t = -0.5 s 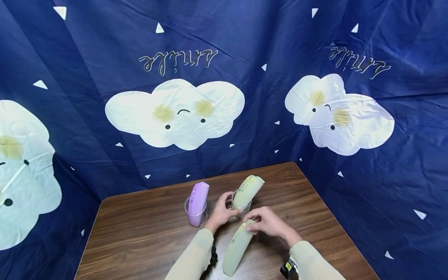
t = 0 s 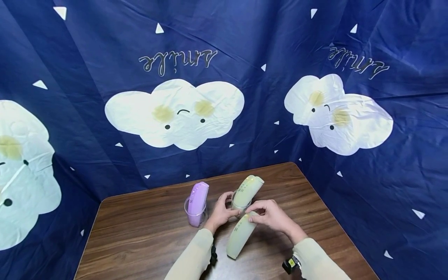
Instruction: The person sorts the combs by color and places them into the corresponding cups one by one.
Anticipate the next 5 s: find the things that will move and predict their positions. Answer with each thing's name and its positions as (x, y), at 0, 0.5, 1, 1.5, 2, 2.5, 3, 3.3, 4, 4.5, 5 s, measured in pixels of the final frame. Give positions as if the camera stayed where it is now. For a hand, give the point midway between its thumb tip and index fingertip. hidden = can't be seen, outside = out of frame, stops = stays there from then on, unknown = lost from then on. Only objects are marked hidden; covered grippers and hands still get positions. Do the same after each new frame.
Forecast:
light green comb: (241, 236) (244, 226) (245, 219) (246, 211) (248, 201) (251, 194) (251, 191) (250, 191) (246, 193) stops
right hand: (242, 217) (246, 210) (250, 203) (252, 196) (255, 189) (259, 182) (260, 178) (256, 179) (247, 183) stops

